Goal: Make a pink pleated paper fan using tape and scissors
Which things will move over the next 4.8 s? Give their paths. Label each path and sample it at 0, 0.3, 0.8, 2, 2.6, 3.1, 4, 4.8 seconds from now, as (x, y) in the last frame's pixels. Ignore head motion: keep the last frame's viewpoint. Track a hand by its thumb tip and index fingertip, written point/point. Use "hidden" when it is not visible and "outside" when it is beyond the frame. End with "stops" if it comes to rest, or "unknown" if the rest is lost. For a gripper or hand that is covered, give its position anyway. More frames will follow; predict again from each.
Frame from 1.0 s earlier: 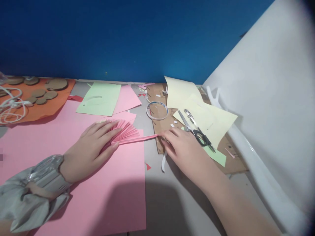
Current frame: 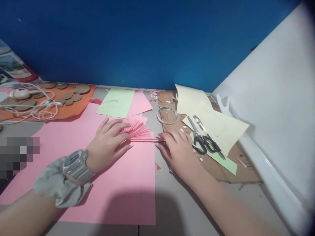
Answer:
pink pleated paper fan: (136, 131) (135, 130) (135, 130) (137, 132) (131, 127) (132, 125) (115, 132) (122, 129)
left hand: (130, 144)/(130, 141) (129, 141)/(130, 140) (130, 141)/(132, 140) (132, 143)/(135, 142) (113, 123)/(117, 120) (126, 147)/(131, 146) (135, 140)/(134, 167) (132, 135)/(135, 152)
right hand: (159, 144)/(159, 138) (159, 142)/(159, 145) (157, 144)/(157, 148) (157, 146)/(157, 146) (165, 141)/(161, 137) (161, 141)/(163, 145) (153, 152)/(154, 163) (152, 154)/(153, 156)

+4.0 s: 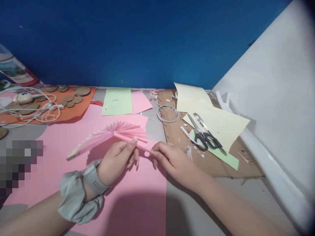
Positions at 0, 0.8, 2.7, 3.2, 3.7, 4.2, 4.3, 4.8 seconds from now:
pink pleated paper fan: (117, 132) (124, 129) (125, 130) (124, 126) (125, 129) stops
thin white tape roll: (168, 113) (168, 113) (168, 113) (164, 119) (146, 146) (137, 161) (137, 160) (150, 135)
left hand: (137, 139)/(137, 165) (134, 134)/(138, 151) (137, 135)/(141, 148) (134, 136)/(141, 142) (135, 139)/(137, 151) (139, 143)/(142, 139) (140, 143)/(141, 133) (141, 140)/(139, 151)
right hand: (155, 150)/(156, 161) (153, 152)/(155, 155) (189, 125)/(185, 113) (170, 127)/(170, 129) (158, 165)/(153, 160) (150, 185)/(146, 161) (147, 180)/(142, 168) (166, 134)/(158, 129)

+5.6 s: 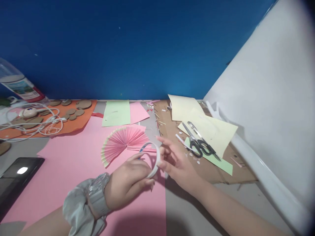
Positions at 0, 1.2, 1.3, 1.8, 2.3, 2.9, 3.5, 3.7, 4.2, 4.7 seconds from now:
thin white tape roll: (149, 160) (144, 167) (144, 169) (146, 171) (146, 165) (141, 161) (142, 162) (142, 161) (150, 167) (158, 158)
left hand: (151, 179)/(156, 189) (152, 193)/(155, 177) (153, 196)/(155, 169) (146, 179)/(153, 179) (147, 175)/(150, 174) (150, 176)/(150, 175) (150, 175)/(150, 179) (150, 174)/(149, 177) (152, 181)/(154, 185) (136, 161)/(140, 160)
right hand: (160, 160)/(155, 141) (154, 168)/(146, 147) (155, 171)/(144, 151) (151, 175)/(144, 159) (156, 172)/(147, 156) (157, 168)/(146, 161) (159, 166)/(148, 161) (161, 163)/(150, 153) (180, 151)/(164, 149) (167, 157)/(170, 167)

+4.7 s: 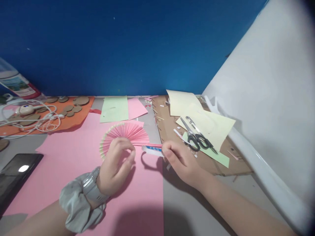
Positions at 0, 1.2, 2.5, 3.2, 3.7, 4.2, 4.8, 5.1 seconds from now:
thin white tape roll: (155, 151) (165, 139) (172, 136) (174, 139) (175, 136) (176, 138) (177, 136) (177, 130)
left hand: (134, 155)/(138, 154) (131, 151)/(133, 156) (128, 140)/(128, 144) (127, 143)/(125, 144) (125, 141)/(124, 144) (128, 143)/(126, 143) (125, 141)/(125, 142) (117, 139)/(120, 140)
right hand: (164, 149)/(167, 160) (165, 148)/(164, 147) (171, 143)/(170, 146) (173, 145)/(173, 150) (172, 144)/(172, 147) (172, 146)/(173, 149) (172, 144)/(170, 145) (178, 143)/(172, 142)

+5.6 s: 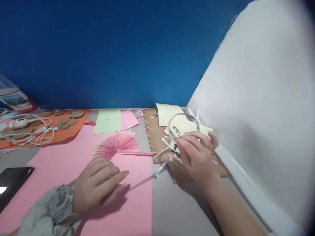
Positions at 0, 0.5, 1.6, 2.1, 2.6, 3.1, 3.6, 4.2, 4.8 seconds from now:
thin white tape roll: (184, 128) (216, 117) (133, 154) (135, 177) (134, 179) (134, 191) (128, 206) (135, 197) (128, 200)
right hand: (181, 144)/(173, 142) (203, 135)/(190, 139) (152, 165)/(147, 159) (142, 160)/(138, 160) (137, 164)/(135, 163) (136, 163)/(137, 159) (141, 159)/(145, 162) (144, 155)/(150, 155) (145, 153)/(151, 158)

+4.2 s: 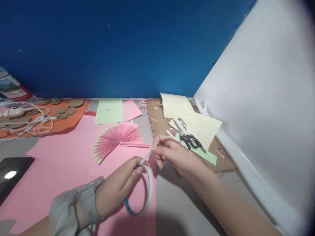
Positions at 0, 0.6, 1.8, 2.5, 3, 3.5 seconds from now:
thin white tape roll: (139, 191) (132, 193) (136, 196) (120, 212) (128, 215) (138, 220)
left hand: (142, 168)/(149, 168) (140, 169)/(149, 162) (142, 170)/(149, 174) (148, 184)/(157, 196) unknown
right hand: (149, 147)/(156, 148) (150, 146)/(157, 152) (165, 168)/(158, 158) (183, 156)/(178, 154) (202, 141)/(201, 142) (194, 142)/(195, 143)

